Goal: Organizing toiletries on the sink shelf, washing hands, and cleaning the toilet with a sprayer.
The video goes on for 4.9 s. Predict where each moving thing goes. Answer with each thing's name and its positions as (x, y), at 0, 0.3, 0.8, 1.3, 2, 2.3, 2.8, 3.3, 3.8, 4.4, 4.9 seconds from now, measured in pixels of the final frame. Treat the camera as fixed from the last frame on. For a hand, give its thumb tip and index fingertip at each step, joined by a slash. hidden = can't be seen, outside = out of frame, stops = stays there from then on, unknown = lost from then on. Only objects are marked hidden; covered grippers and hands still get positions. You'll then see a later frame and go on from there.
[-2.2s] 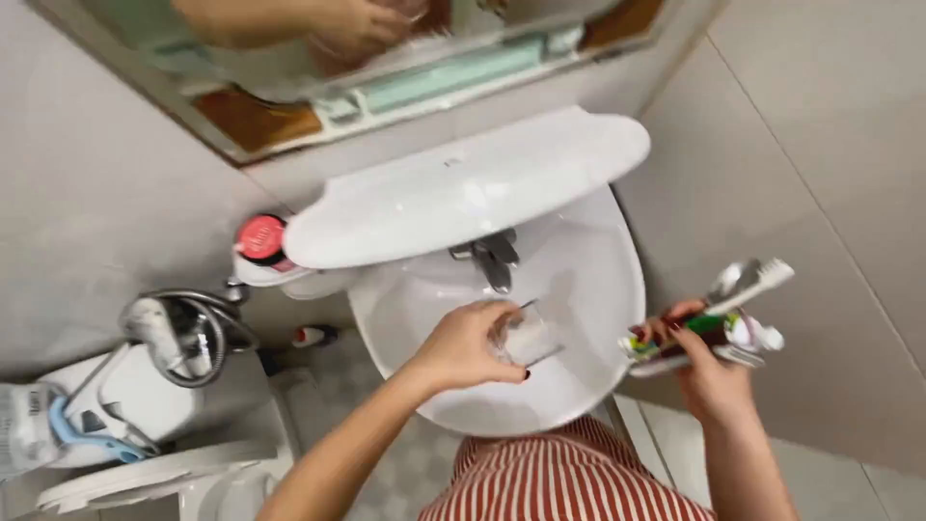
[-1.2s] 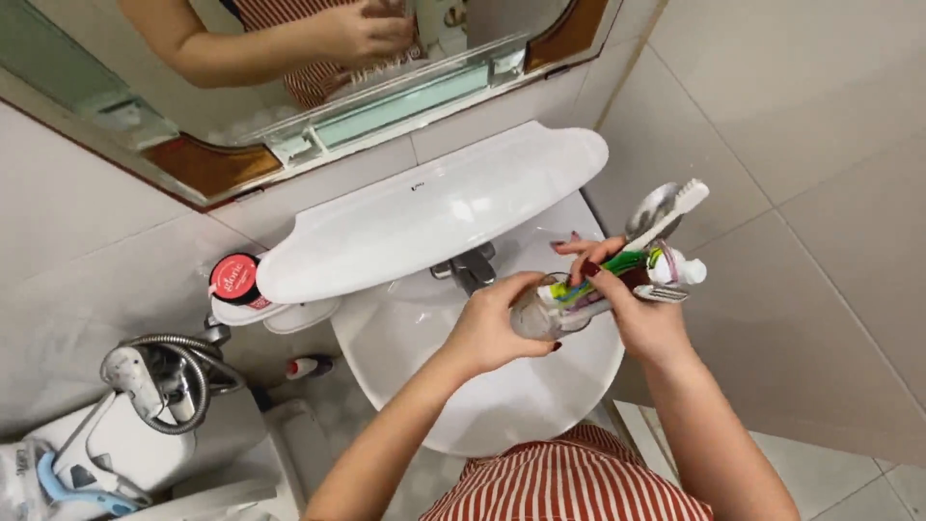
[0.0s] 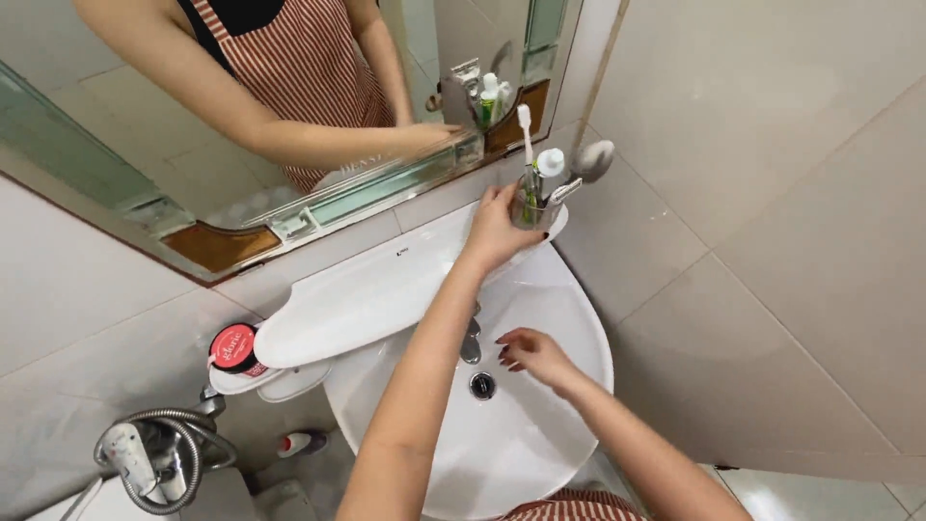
white and teal water flosser: hidden hidden hidden hidden hidden hidden hidden (684, 407) (684, 407) (683, 405) (701, 416)
left hand: (542, 238)/(523, 187) (566, 226)/(504, 175) (510, 251)/(476, 196) (460, 392)/(465, 386) (448, 344)/(460, 324) (460, 376)/(469, 353) (529, 458)/(509, 419) outside (759, 519)/(737, 515) (681, 414)/(663, 391) (697, 429)/(694, 402)
right hand: (505, 353)/(498, 342) (470, 341)/(467, 332) (455, 321)/(447, 327) (483, 367)/(479, 368) (497, 360)/(487, 357) (534, 374)/(509, 367) outside outside outside (702, 425)/(716, 414) (691, 402)/(700, 395)

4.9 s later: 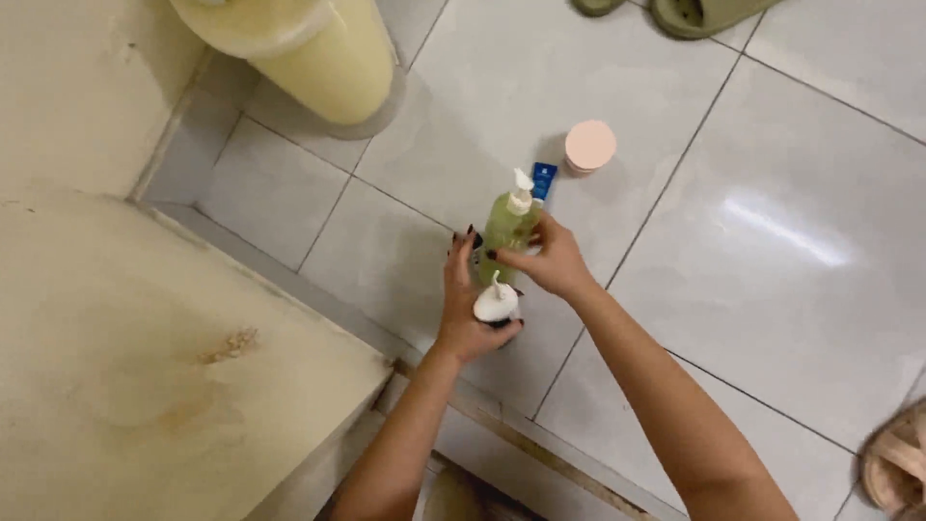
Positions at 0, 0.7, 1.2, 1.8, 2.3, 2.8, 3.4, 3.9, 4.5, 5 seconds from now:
white and teal water flosser: (498, 305) (479, 382) (456, 368) (476, 375) outside hidden hidden hidden hidden hidden
green pump bottle: (508, 233) (459, 313) (433, 299) (454, 301) hidden hidden hidden hidden hidden hidden
red tube with black cap: (476, 249) (476, 249) (480, 246) (566, 157) (838, 417) hidden hidden hidden hidden hidden
round pale pink jar: (589, 146) (589, 146) (589, 146) (635, 234) (689, 339) hidden hidden hidden outside outside
left hand: (521, 324)/(493, 259) (503, 380)/(464, 330) (475, 367)/(467, 332) (495, 373)/(491, 336) outside unknown
right hand: (493, 256)/(515, 221) (536, 196)/(543, 171) (485, 262)/(497, 244) (564, 175)/(581, 154) (736, 373)/(744, 332) unknown

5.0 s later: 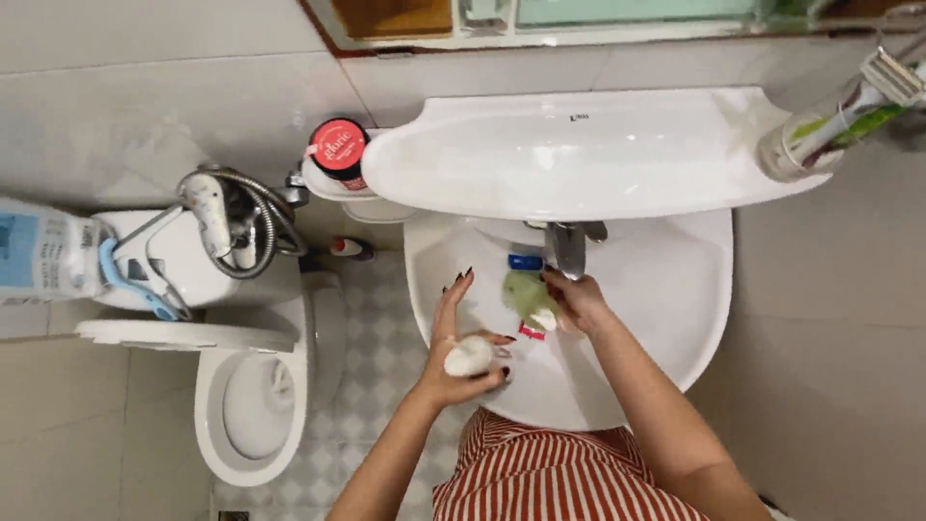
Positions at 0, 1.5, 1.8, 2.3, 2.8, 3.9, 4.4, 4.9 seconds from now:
white and teal water flosser: (470, 357) (444, 94) stops
red tube with black cap: (532, 327) (532, 327) hidden hidden hidden hidden (547, 293) (604, 313)
left hand: (503, 370)/(479, 297) (459, 185)/(392, 148) (550, 293)/(552, 281) (554, 295)/(555, 281) (549, 291)/(563, 285) (567, 289)/(565, 278) (504, 310)/(513, 287) (556, 296)/(560, 287)
right hand: (546, 273)/(551, 274) (550, 269)/(551, 272) (560, 279)/(558, 268) (559, 298)/(568, 277) (552, 287)/(564, 269) (556, 300)/(565, 288) (530, 279)/(530, 262) (617, 336)/(614, 305)

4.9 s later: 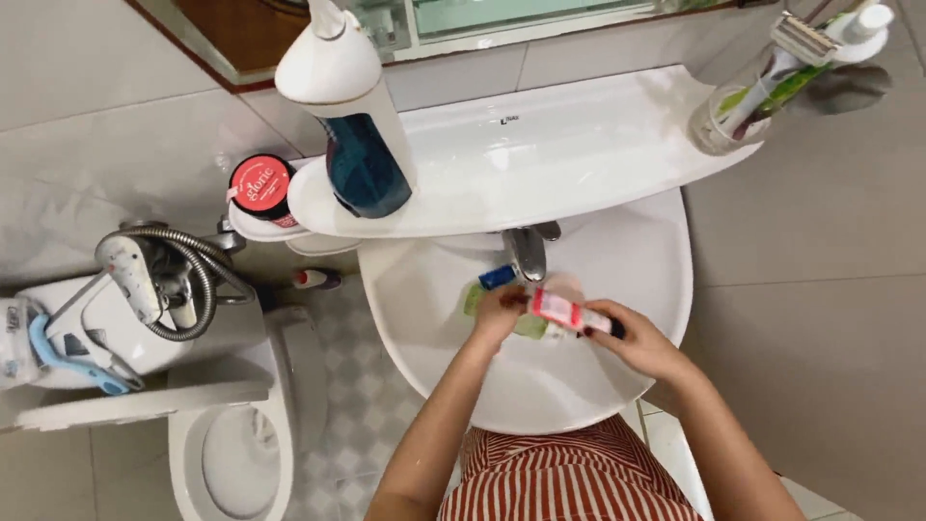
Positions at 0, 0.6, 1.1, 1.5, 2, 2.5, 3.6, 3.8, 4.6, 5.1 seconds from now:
small blue tube: (498, 276) (498, 276) (512, 274) (523, 279) (538, 286) (521, 290) (469, 173) stops
red tube with black cap: (573, 314) (571, 297) (524, 129) stops
round pale pink jar: (566, 288) (566, 288) (566, 288) (566, 288) (566, 288) (566, 288) (558, 291) (556, 291) (546, 289) (538, 292)
left hand: (527, 299)/(529, 289) (534, 280)/(542, 280) (511, 281)/(503, 260) (521, 285)/(512, 271) (523, 292)/(527, 290) (500, 307)/(507, 292) (483, 218)/(437, 187) (493, 302)/(458, 283) (540, 272)/(531, 266) (514, 273)/(520, 273)
right hand: (590, 333)/(583, 303) (562, 323)/(567, 280) (496, 163)/(521, 115) (600, 234)/(630, 197) (542, 289)/(547, 268) (511, 279)/(512, 280) (545, 300)/(553, 274) (538, 302)/(546, 272) (527, 298)/(548, 264) (517, 299)/(542, 267)

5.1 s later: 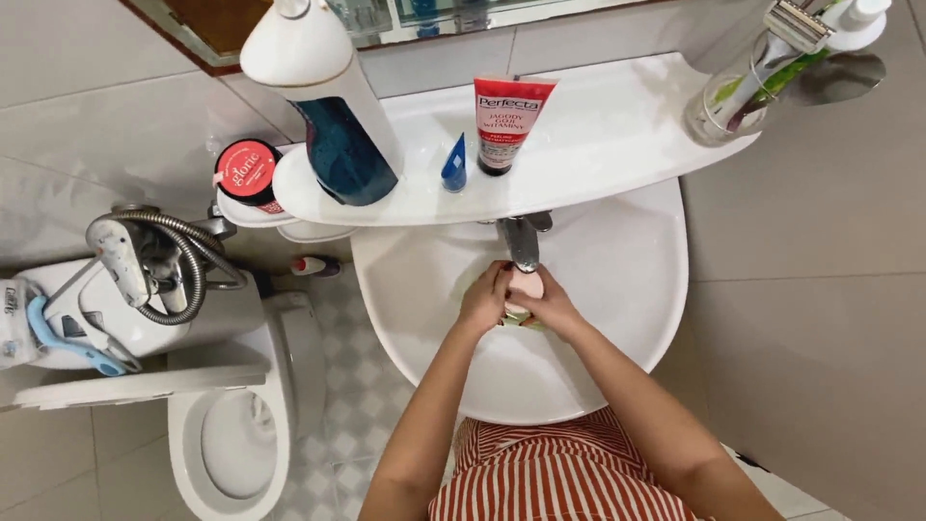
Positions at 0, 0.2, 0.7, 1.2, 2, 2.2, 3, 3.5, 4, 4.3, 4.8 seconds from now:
green pump bottle: (515, 317) (515, 317) (515, 317) (515, 317) (519, 309) (521, 309) (517, 287) (555, 283) (529, 296) (540, 295) (492, 319)
round pale pink jar: (525, 288) (523, 294) (529, 299) (533, 287) (620, 200) (608, 141) (607, 132) stops
left hand: (504, 268)/(510, 268) (510, 272)/(505, 262) (518, 276)/(520, 272) (524, 271)/(517, 266) (534, 303)/(533, 291) (522, 328)/(523, 291) (522, 319)/(494, 279) (545, 285)/(543, 284) (527, 268)/(527, 273) (540, 308)/(529, 282) (502, 336)/(497, 293)
right hand: (505, 294)/(533, 263) (517, 290)/(529, 263) (520, 286)/(529, 264) (548, 269)/(535, 258) (628, 245)/(648, 209) (609, 187)/(609, 154) (522, 264)/(520, 262) (543, 270)/(563, 261) (531, 282)/(541, 269) (538, 275)/(553, 260) (506, 270)/(507, 276)

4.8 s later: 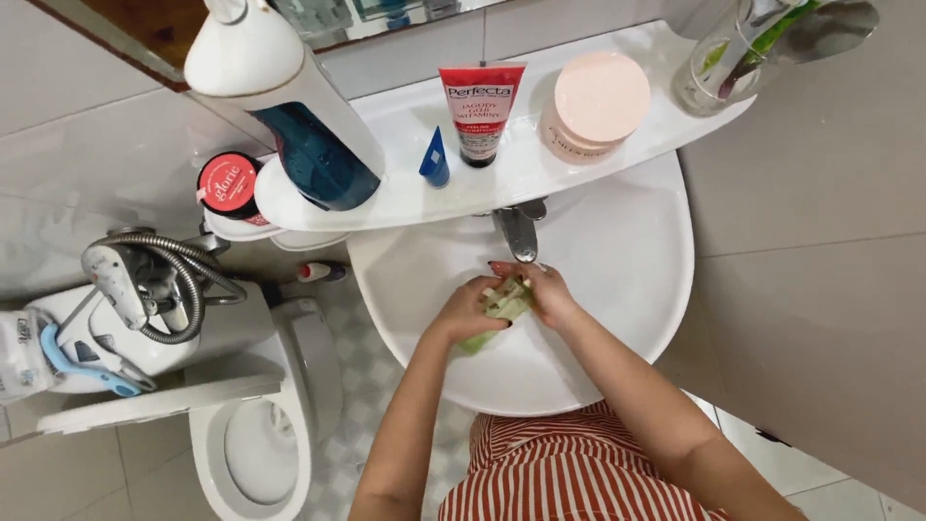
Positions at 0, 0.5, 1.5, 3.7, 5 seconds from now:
green pump bottle: (496, 311) (490, 320) (569, 261) (642, 72) (642, 72)
left hand: (508, 327)/(501, 284) (509, 326)/(504, 289) (540, 272)/(537, 264) (536, 262)/(542, 254) (553, 260)/(548, 255)
right hand: (507, 260)/(509, 266) (521, 260)/(509, 263) (544, 252)/(555, 255) (537, 252)/(530, 258) (527, 272)/(530, 261)

